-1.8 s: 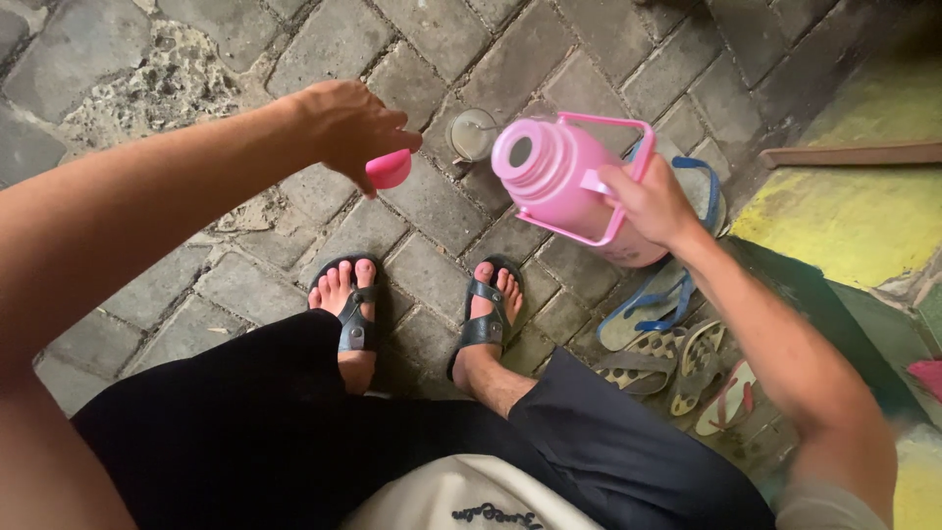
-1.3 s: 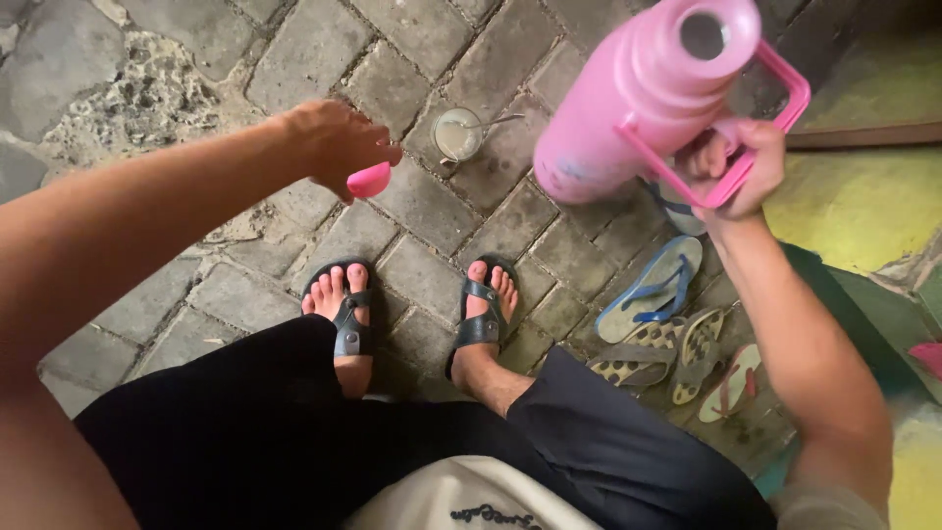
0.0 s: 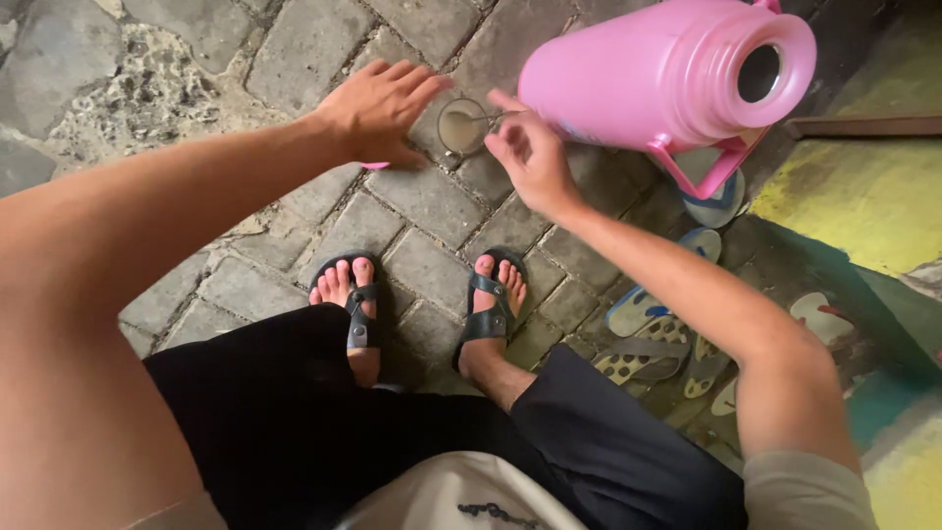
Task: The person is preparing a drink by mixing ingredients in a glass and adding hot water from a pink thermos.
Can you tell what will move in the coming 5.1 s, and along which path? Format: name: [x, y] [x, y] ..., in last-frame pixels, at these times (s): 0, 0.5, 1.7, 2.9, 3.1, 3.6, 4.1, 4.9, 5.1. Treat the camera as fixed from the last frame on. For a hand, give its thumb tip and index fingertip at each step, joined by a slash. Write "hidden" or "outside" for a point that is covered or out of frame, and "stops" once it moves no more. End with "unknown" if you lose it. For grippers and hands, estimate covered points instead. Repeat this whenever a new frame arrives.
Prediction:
metal spoon: [486, 119] [475, 136] stops
left hand: [421, 168]/[442, 78] [447, 160]/[470, 96] [448, 161]/[464, 95] stops
right hand: [491, 138]/[501, 95] [480, 141]/[479, 137] [474, 135]/[475, 134] [487, 136]/[484, 137] [477, 139]/[478, 138] [480, 139]/[479, 137] [492, 132]/[488, 133] stops

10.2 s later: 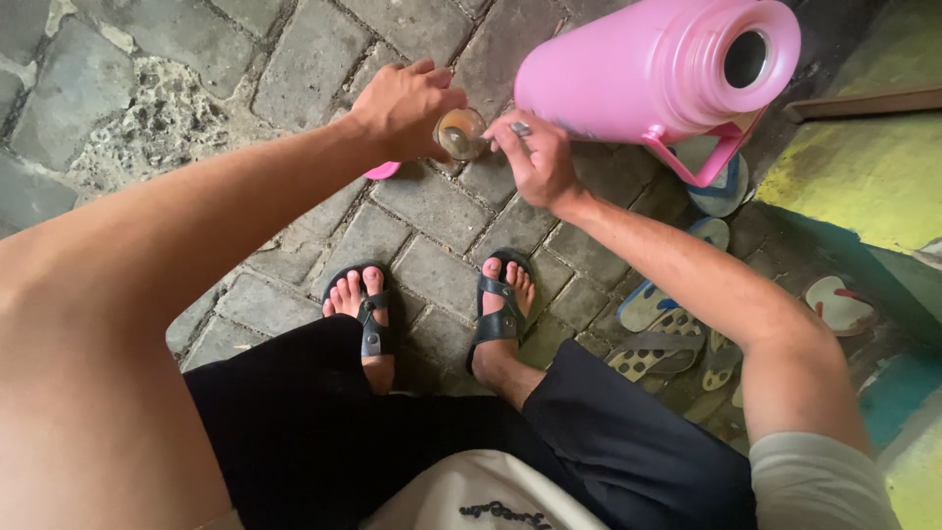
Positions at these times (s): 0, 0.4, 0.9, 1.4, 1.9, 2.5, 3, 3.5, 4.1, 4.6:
right hand: [499, 125]/[491, 134] [489, 142]/[485, 150] [488, 136]/[485, 142] [483, 131]/[481, 133] [497, 123]/[491, 126] [495, 131]/[488, 135] [489, 143]/[487, 140] [502, 110]/[494, 117] [498, 124]/[490, 126] [488, 129]/[484, 135]

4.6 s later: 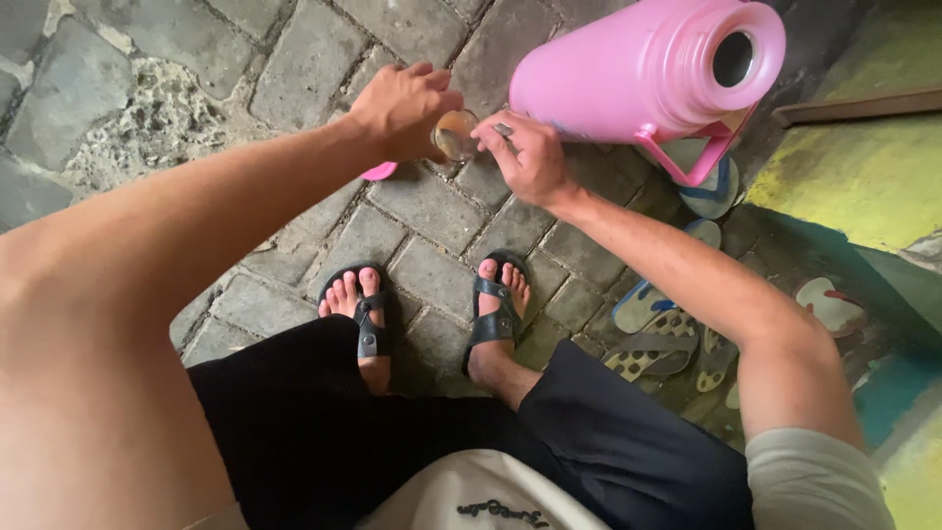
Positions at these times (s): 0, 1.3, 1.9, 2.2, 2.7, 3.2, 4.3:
right hand: [485, 126]/[480, 133] [497, 124]/[489, 132] [494, 128]/[489, 135] [492, 133]/[487, 140] [491, 132]/[487, 139] [494, 131]/[488, 137] [505, 132]/[498, 137]

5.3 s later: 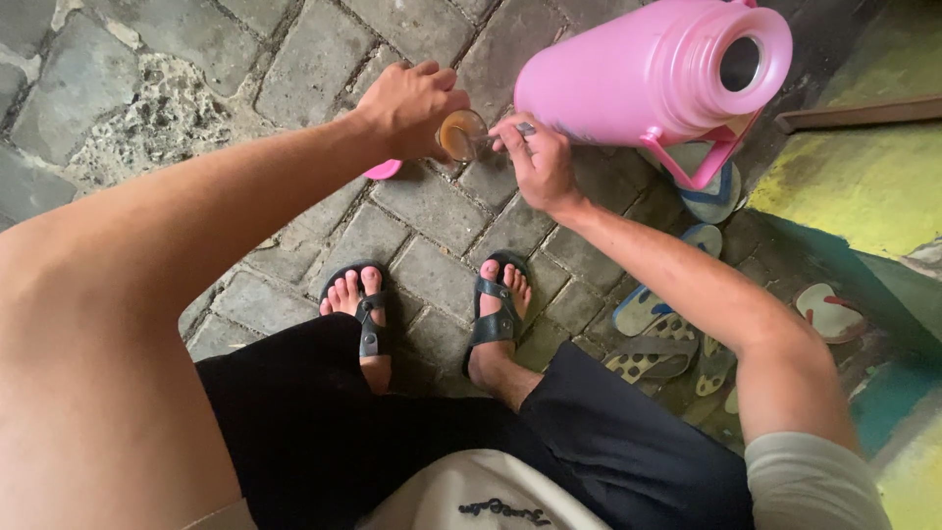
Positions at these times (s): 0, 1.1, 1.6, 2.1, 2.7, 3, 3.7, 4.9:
right hand: [505, 127]/[497, 134] [501, 125]/[495, 132] [491, 129]/[486, 133] [481, 138]/[480, 139] [487, 135]/[485, 140] [497, 130]/[490, 139] [495, 127]/[496, 127] [493, 136]/[490, 140]

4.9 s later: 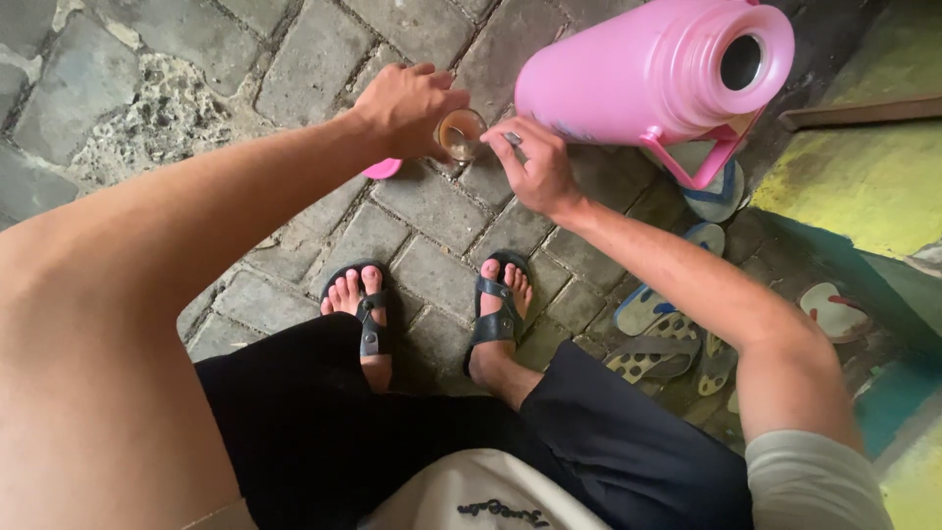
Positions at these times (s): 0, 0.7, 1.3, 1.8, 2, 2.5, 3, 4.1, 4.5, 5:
small clear drinking glass: [461, 134] [460, 132] [460, 134] [459, 139] [451, 145] [495, 214] [501, 206] [503, 220] [502, 234] [555, 352]
metal spoon: [480, 141] [489, 127] [486, 140] [497, 139] [501, 155] [605, 201] [608, 196] [591, 207] [600, 189] [721, 320]
left hand: [450, 165]/[455, 110] [449, 167]/[454, 108] [448, 166]/[453, 107] [457, 170]/[469, 116] [453, 178]/[468, 129] [506, 272]/[530, 153] [510, 271]/[530, 150] [511, 286]/[530, 168] [507, 296]/[529, 180] [558, 418]/[606, 273]
right hand: [493, 135]/[490, 139] [507, 114]/[495, 120] [500, 138]/[499, 137] [527, 133]/[514, 135] [539, 150]/[525, 152] [707, 181]/[676, 187] [692, 175]/[659, 185] [660, 190]/[634, 194] [717, 117]/[658, 161] [940, 191]/[854, 247]

